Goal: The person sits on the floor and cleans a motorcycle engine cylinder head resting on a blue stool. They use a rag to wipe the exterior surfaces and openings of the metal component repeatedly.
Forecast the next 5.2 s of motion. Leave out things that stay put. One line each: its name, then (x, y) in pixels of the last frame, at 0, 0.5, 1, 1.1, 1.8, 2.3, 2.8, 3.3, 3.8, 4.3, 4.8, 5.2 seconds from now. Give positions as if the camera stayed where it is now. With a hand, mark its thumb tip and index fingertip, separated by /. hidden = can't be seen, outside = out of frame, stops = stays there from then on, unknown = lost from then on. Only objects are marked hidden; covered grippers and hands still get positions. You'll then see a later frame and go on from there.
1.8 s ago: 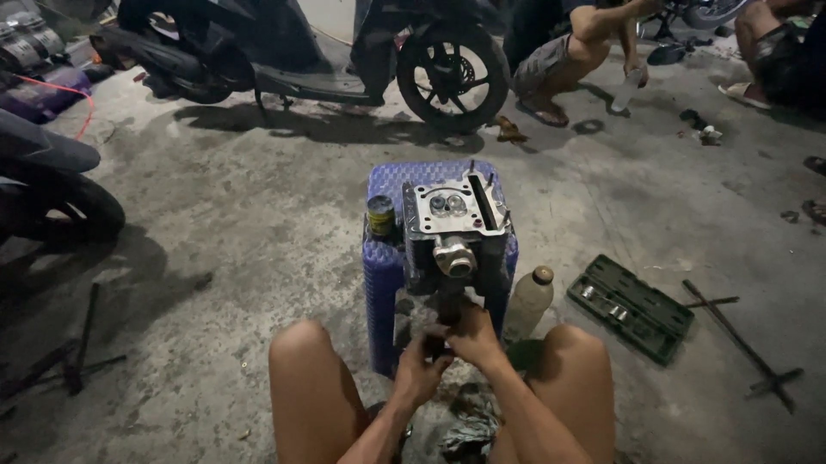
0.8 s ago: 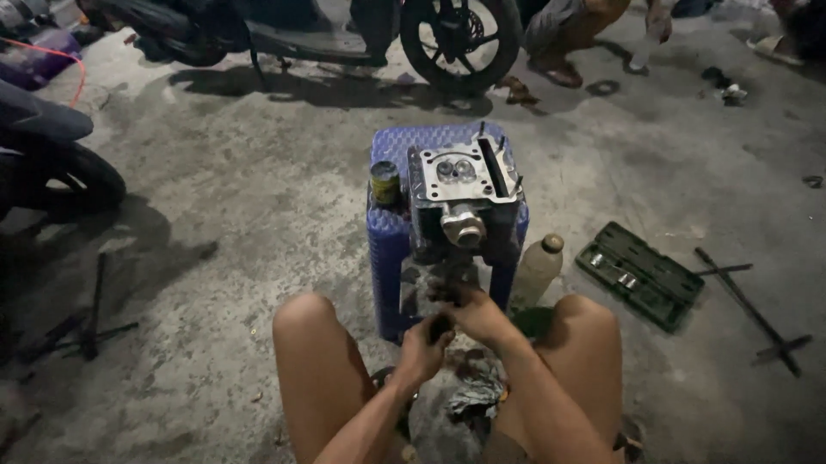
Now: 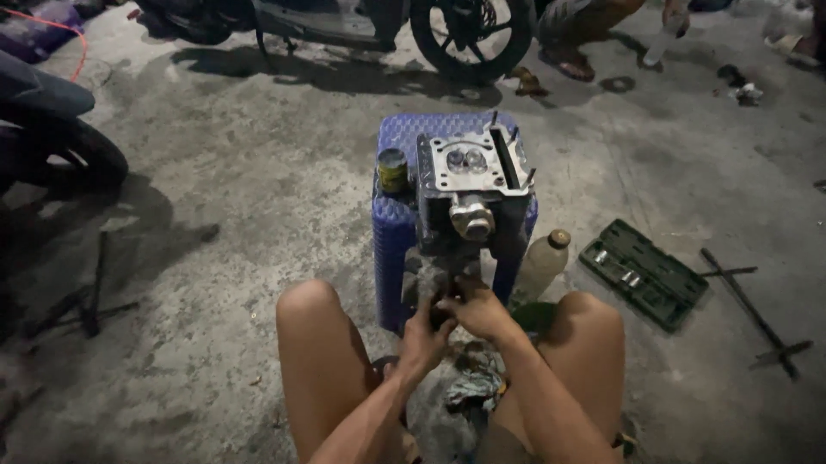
left hand: (457, 327)/(443, 304) (454, 331)/(444, 321) (446, 332)/(438, 325) (444, 327)/(438, 320) (447, 321)/(444, 314) (448, 321)/(445, 322) (454, 322)/(445, 312) (457, 321)/(444, 312) (455, 321)/(445, 313) stops
right hand: (433, 305)/(445, 296) (430, 308)/(443, 307) (431, 307)/(443, 303) (438, 311)/(442, 299) (434, 301)/(446, 293) (430, 302)/(447, 301) (435, 295)/(447, 286) (438, 277)/(454, 282) (434, 297)/(449, 289) (453, 293)/(453, 281) (433, 295)/(450, 289) (436, 289)/(454, 285)

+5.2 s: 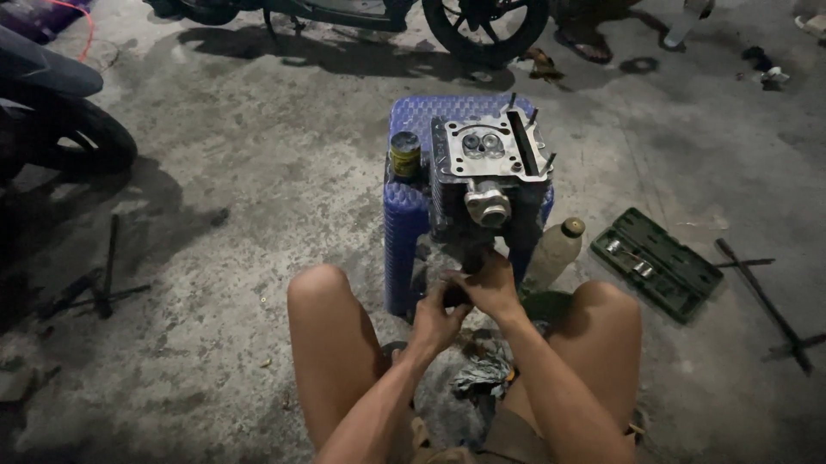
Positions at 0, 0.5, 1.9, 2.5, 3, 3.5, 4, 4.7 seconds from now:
right hand: (449, 272)/(467, 268) (462, 276)/(462, 269) (459, 275)/(460, 263) (450, 274)/(462, 272) (461, 279)/(461, 268) (452, 283)/(462, 286) (466, 279)/(463, 267) (454, 276)/(460, 274)

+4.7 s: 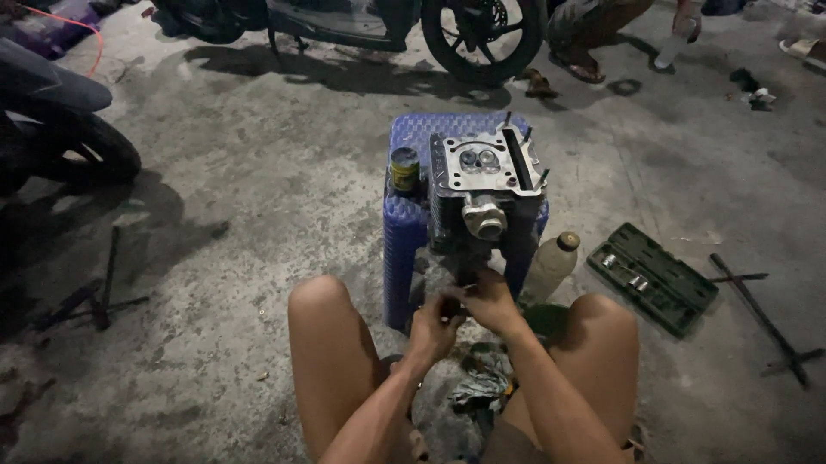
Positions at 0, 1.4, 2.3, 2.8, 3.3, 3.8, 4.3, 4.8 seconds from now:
right hand: (449, 289)/(455, 288) (456, 285)/(453, 270) (465, 289)/(460, 273) (455, 284)/(455, 278) (462, 289)/(450, 274) (461, 288)/(458, 273) stops

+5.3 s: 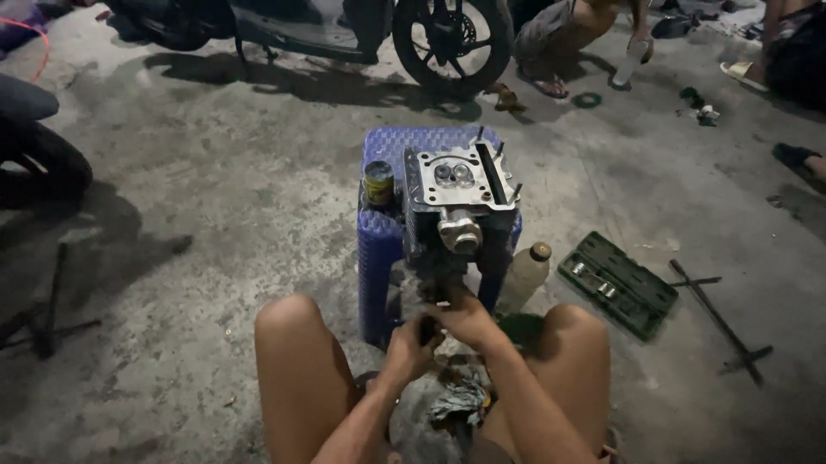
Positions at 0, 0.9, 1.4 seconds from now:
left hand: (437, 341)/(433, 332) (444, 335)/(434, 323) (444, 327)/(440, 305)

